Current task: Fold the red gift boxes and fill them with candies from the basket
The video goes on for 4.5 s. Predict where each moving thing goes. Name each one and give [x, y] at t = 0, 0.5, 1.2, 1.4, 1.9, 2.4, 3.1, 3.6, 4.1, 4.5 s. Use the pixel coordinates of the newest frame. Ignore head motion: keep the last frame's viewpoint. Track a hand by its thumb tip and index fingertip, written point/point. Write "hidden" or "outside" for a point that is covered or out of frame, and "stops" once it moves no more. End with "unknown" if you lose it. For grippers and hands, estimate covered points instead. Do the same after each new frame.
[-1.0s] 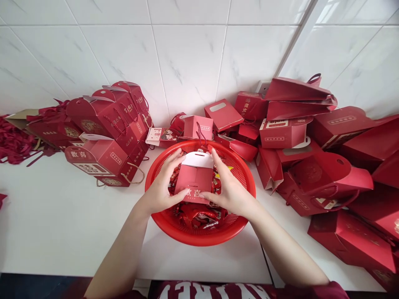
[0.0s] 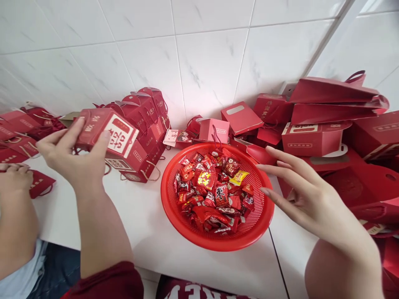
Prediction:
red gift box with cord handle and gold lettering: [152, 156] [102, 131] [214, 177] [225, 168] [191, 170] [113, 196] [83, 152] [95, 175] [103, 192] [125, 187]
right hand: [267, 189]/[258, 168] [266, 186]/[257, 169] [220, 213]/[240, 153] [225, 196]/[253, 148] [225, 197]/[241, 156] [231, 191]/[236, 158] [234, 189]/[235, 160] [232, 187]/[231, 161] [234, 183]/[234, 157] [238, 183]/[236, 159]

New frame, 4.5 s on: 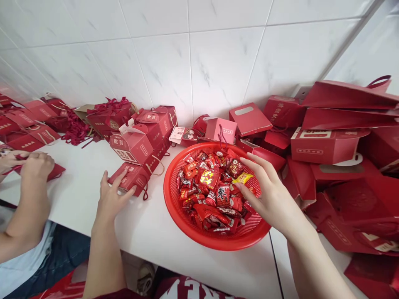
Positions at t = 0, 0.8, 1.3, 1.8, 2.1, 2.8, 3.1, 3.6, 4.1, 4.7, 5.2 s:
red gift box with round gold emblem: [371, 204] [371, 204] [371, 204] [371, 204] [379, 202] [234, 184] [225, 180] [225, 184] [220, 172] [223, 170] [306, 140]

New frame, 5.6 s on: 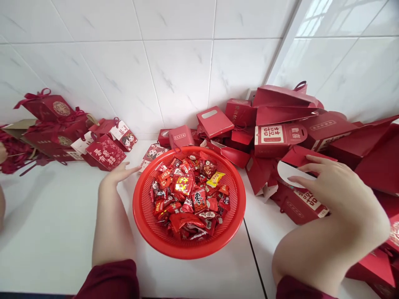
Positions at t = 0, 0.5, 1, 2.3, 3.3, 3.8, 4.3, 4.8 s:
red gift box with round gold emblem: [301, 169] [302, 176] [294, 172] [301, 177] stops
small red and white gift box with cartoon couple: [153, 155] [155, 154] hidden [195, 165] [176, 165] [169, 162] [173, 159] [153, 148]
left hand: [142, 166]/[131, 164] [152, 169]/[149, 168] unknown
right hand: [294, 173]/[296, 173] [318, 164]/[325, 163] [273, 162]/[271, 160] [211, 173]/[202, 171] [188, 152]/[184, 157] [192, 150]/[182, 149] [201, 154]/[199, 136] [199, 158]/[194, 160]

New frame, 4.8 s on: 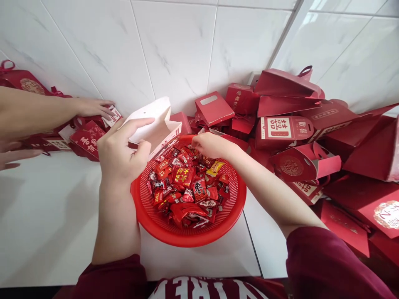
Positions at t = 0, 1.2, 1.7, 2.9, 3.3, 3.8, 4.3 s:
small red and white gift box with cartoon couple: [155, 130] [157, 131] [157, 130] [163, 132] [176, 144] [159, 130] [167, 136]
small red wrapped candy: hidden hidden hidden [164, 187] [180, 139] hidden hidden
left hand: [140, 141]/[152, 120] [142, 142]/[155, 123] [143, 140]/[154, 121] [150, 142]/[160, 122] [162, 151]/[179, 131] [148, 138]/[154, 119] [152, 141]/[161, 123]
right hand: [198, 147]/[193, 149] [187, 159]/[187, 163] [166, 170]/[159, 163] [167, 191]/[167, 194] [182, 134]/[172, 130] [166, 165]/[158, 166] [164, 198]/[154, 199]

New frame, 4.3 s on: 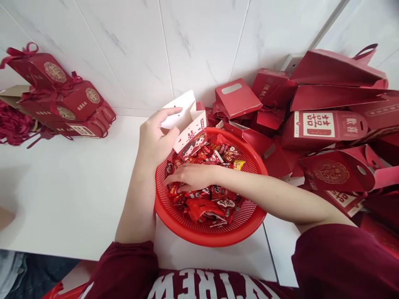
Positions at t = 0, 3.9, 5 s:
small red and white gift box with cartoon couple: [187, 126] [205, 147] [198, 151]
left hand: [171, 131]/[182, 110] [226, 231]/[234, 222] [203, 160]/[213, 147]
right hand: [178, 191]/[169, 190] [222, 156]/[214, 159] [186, 182]/[184, 188]

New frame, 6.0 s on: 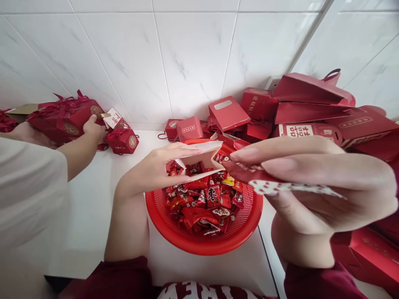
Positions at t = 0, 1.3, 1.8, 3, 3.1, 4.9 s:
small red and white gift box with cartoon couple: [199, 161] [207, 178] [207, 182] [141, 134] [147, 140] [163, 123]
left hand: [194, 177]/[206, 153] [194, 161]/[197, 156] [199, 166]/[198, 171] [130, 141]/[135, 144] [138, 142]/[140, 147] [166, 119]/[161, 115]

